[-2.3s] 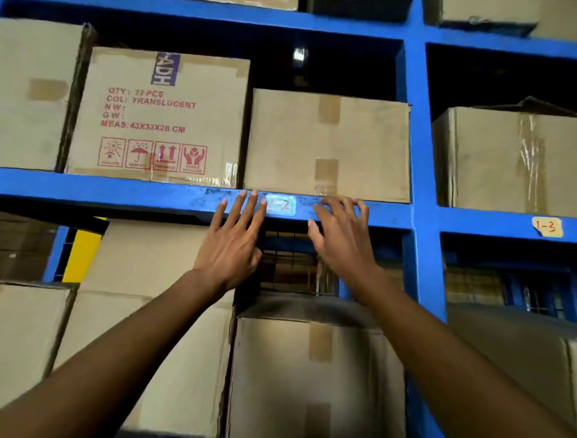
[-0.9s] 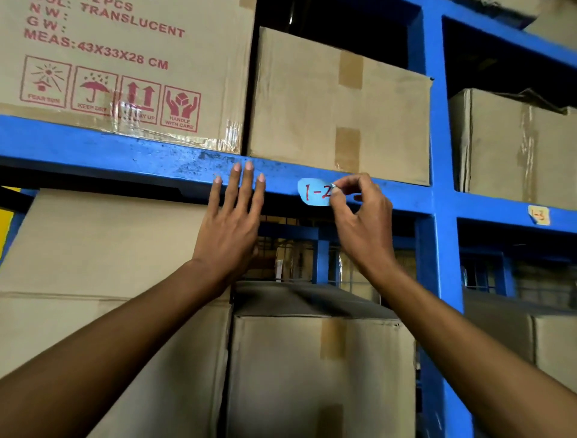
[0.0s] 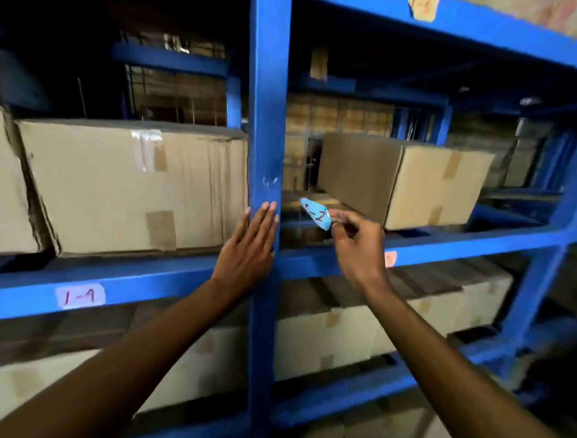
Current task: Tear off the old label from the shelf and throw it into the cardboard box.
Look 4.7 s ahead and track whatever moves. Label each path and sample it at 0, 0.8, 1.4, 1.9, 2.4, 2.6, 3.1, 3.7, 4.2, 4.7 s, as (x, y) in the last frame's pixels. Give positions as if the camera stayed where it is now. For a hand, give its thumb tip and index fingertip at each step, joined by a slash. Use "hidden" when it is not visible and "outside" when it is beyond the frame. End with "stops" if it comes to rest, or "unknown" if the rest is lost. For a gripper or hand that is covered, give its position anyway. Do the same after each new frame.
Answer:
old light blue 1-2 label: (316, 213) outside outside outside stops
old purple 1-4 label: (80, 295) (80, 295) (80, 295) (80, 295) (80, 295) (80, 295) (80, 295) (54, 300) (135, 322) (288, 361)
left hand: (272, 251)/(273, 218) (263, 400)/(276, 354) (261, 400)/(280, 356) (261, 402)/(280, 359) (203, 379)/(210, 326) (97, 375)/(103, 313) (14, 351)/outside (19, 349)/outside (87, 351)/(99, 291) (248, 362)/(260, 314)
right hand: (337, 225)/(326, 212) outside outside outside (256, 355)/(255, 367) (178, 323)/(179, 322) (95, 313)/(112, 277) (78, 308)/(85, 297) (178, 323)/(175, 320) (308, 375)/(303, 368)

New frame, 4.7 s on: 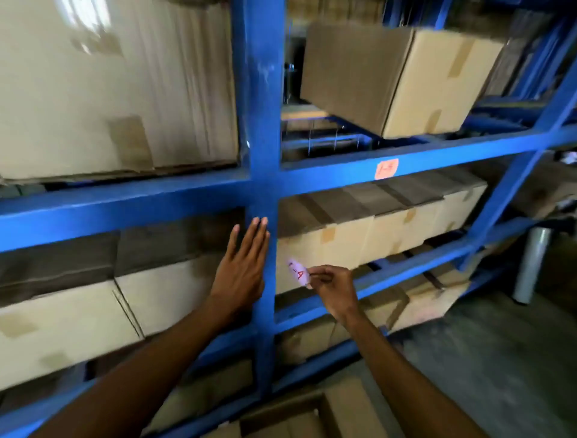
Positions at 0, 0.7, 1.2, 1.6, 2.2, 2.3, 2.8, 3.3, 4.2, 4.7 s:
old purple 1-4 label: (298, 272) (317, 400) (325, 397) outside stops
old pale orange 1-3 label: outside outside outside outside outside outside outside outside (331, 183) (311, 361)
left hand: (254, 277)/(261, 232) (267, 331)/(277, 292) (274, 331)/(279, 292) (305, 286)/(310, 247) outside outside outside outside (281, 231)/(278, 184) (266, 289)/(277, 246)
right hand: (314, 283)/(308, 277) (319, 396)/(324, 397) (327, 396)/(326, 394) (346, 297)/(345, 297) outside outside outside outside (341, 196)/(336, 188) (314, 360)/(321, 361)

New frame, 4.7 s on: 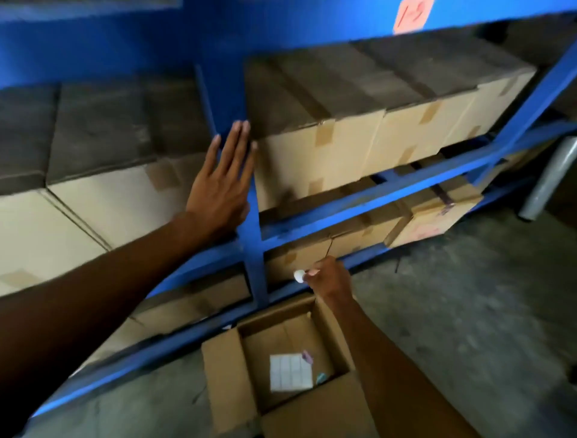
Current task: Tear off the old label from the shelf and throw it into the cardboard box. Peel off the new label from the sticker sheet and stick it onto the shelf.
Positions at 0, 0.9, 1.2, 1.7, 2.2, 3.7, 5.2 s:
old pale orange 1-3 label: (300, 275) hidden hidden hidden hidden (299, 352) hidden
old salmon pink 1-5 label: (413, 14) (413, 14) (413, 14) (411, 13) (420, 1) (295, 323) hidden
left hand: (242, 198)/(251, 139) (282, 162)/(292, 91) (330, 59)/outside (329, 76)/outside (328, 81)/outside (245, 237)/(255, 200) outside
right hand: (303, 275)/(312, 275) (349, 199)/(354, 197) (451, 31)/(447, 23) (427, 6)/outside outside/(429, 10) (306, 320)/(308, 320) outside

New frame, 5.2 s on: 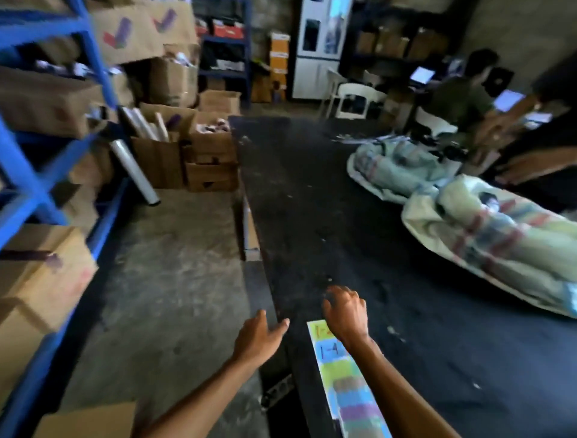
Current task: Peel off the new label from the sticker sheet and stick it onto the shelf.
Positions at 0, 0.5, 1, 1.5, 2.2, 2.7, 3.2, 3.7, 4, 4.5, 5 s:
multicolored sticker sheet: (332, 363) (330, 361) (269, 323) outside hidden hidden hidden hidden hidden hidden hidden
new lime green 1-2 label: (321, 331) (321, 331) (249, 289) outside hidden hidden hidden hidden hidden hidden hidden
new blue 1-4 label: (330, 350) (330, 350) (256, 307) outside hidden hidden hidden hidden hidden hidden hidden
new teal 1-3 label: hidden (341, 322) (270, 285) outside hidden hidden hidden hidden hidden hidden hidden
left hand: (289, 320)/(270, 321) (314, 345)/(296, 348) (248, 308)/(244, 313) outside unknown
right hand: (326, 303)/(328, 295) (337, 337)/(341, 326) (274, 297)/(272, 292) outside unknown

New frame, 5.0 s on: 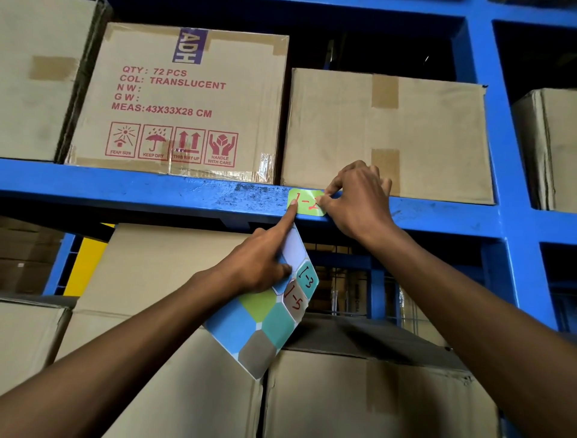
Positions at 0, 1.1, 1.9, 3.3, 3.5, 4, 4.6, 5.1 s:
multicolored sticker sheet: (270, 305) (257, 317) (291, 317) outside outside outside outside outside
new blue 1-4 label: (281, 275) (267, 293) (279, 290) outside outside outside outside outside
new teal 1-3 label: (307, 278) (294, 296) (318, 271) outside outside outside outside outside
left hand: (292, 267)/(294, 196) (278, 281)/(289, 200) (282, 275)/(271, 212) outside outside outside outside outside
right hand: (323, 192)/(325, 192) (339, 235)/(309, 192) (336, 269)/(327, 246) outside outside outside outside outside

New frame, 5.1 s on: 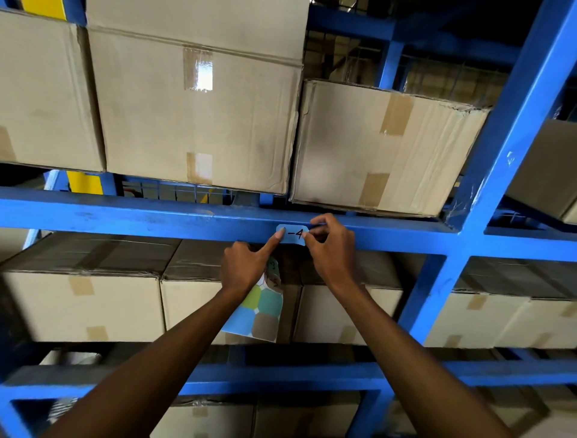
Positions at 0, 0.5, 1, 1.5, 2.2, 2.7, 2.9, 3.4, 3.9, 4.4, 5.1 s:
multicolored sticker sheet: (257, 300) (252, 303) (248, 308) (255, 312) (494, 323) outside outside outside outside outside outside
new teal 1-3 label: (271, 268) (268, 267) (271, 272) (273, 278) (524, 289) outside outside outside outside outside outside
left hand: (281, 233)/(264, 255) (274, 237)/(258, 265) (279, 239)/(255, 267) (280, 246)/(259, 279) (492, 297)/(489, 276) outside outside outside outside outside outside
right hand: (304, 231)/(310, 220) (310, 229)/(309, 218) (328, 262)/(321, 224) (328, 271)/(320, 235) (539, 297)/(539, 271) outside outside outside outside outside outside

